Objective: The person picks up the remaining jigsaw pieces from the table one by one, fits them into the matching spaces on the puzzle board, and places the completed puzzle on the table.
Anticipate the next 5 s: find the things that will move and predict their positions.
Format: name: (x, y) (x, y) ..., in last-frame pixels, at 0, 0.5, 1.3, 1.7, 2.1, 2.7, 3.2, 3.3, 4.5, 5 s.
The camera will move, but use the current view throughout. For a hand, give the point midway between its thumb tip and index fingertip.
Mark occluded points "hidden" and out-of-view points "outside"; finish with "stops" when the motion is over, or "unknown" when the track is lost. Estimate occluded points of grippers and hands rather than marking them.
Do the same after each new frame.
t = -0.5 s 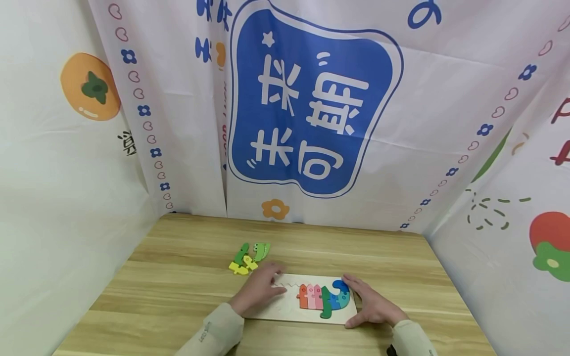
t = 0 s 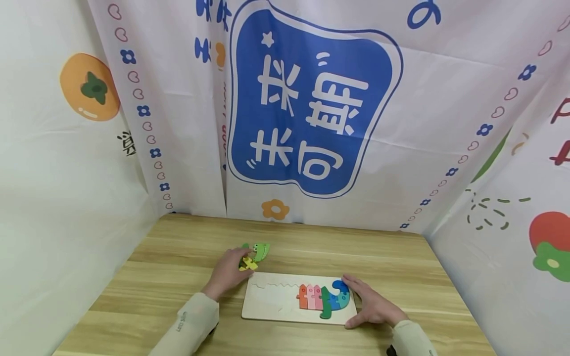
yellow body puzzle piece: (242, 269) (240, 268) (241, 270) (240, 270) (245, 262) (247, 262) (245, 274) (246, 273) (255, 263) (269, 278)
left hand: (245, 261) (240, 262) (238, 264) (236, 266) (238, 251) (239, 252) (242, 257) (243, 257) (251, 261) (266, 273)

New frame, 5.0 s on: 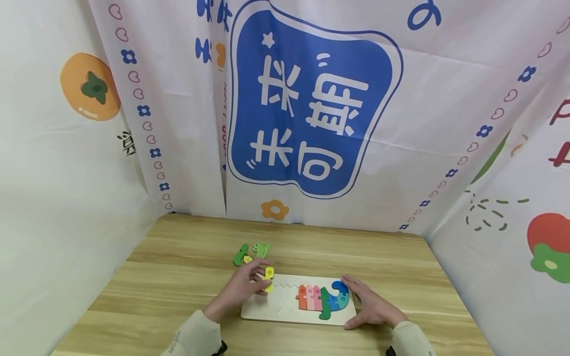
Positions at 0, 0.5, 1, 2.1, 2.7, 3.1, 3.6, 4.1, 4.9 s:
yellow body puzzle piece: (269, 278) (289, 292) (295, 295) stops
left hand: (266, 274) (285, 288) (292, 291) (289, 289) (239, 256) (236, 262) (237, 261) (228, 246) (237, 255)

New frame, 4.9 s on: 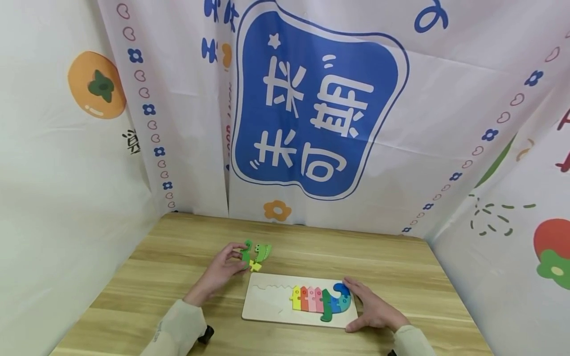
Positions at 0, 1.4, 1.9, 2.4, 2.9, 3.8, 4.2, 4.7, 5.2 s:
dark green leg puzzle piece: (247, 252) (284, 296) (288, 298) stops
yellow neck puzzle piece: (255, 266) (255, 266) (255, 266) (255, 266) (255, 266) (255, 267) (255, 267) (243, 270) (240, 266)
left hand: (239, 255) (280, 291) (284, 294) (285, 297) (283, 297) (262, 269) (247, 264) (234, 267) (235, 265)

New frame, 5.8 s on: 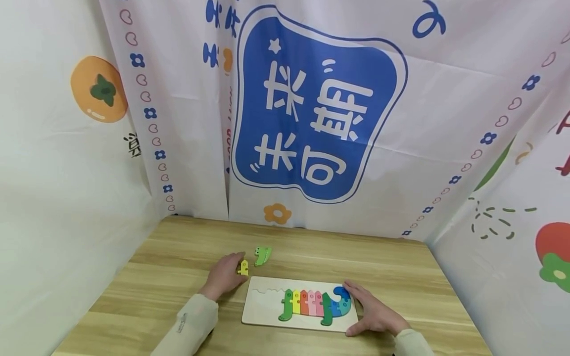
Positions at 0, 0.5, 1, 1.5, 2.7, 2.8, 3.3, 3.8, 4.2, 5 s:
yellow neck puzzle piece: (243, 268) (246, 266) (246, 266) (257, 260) (279, 299) stops
light green crocodile head piece: (263, 256) (263, 256) (263, 256) (263, 256) (263, 256) (263, 256) (263, 256) (263, 256) (264, 255) (251, 268)
left hand: (238, 265) (240, 267) (241, 268) (250, 259) (273, 299) (273, 299) (274, 303) (275, 297) (258, 266) (242, 272)

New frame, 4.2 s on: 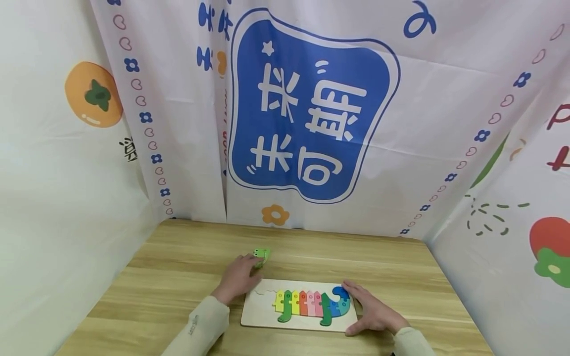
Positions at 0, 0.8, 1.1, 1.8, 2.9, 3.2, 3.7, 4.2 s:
light green crocodile head piece: (262, 256) (248, 270) (246, 269) (252, 264) (261, 278) (263, 291) (265, 299) (265, 299)
left hand: (256, 268) (240, 274) (239, 267) (246, 261) (257, 277) (261, 289) (262, 296) (263, 297)

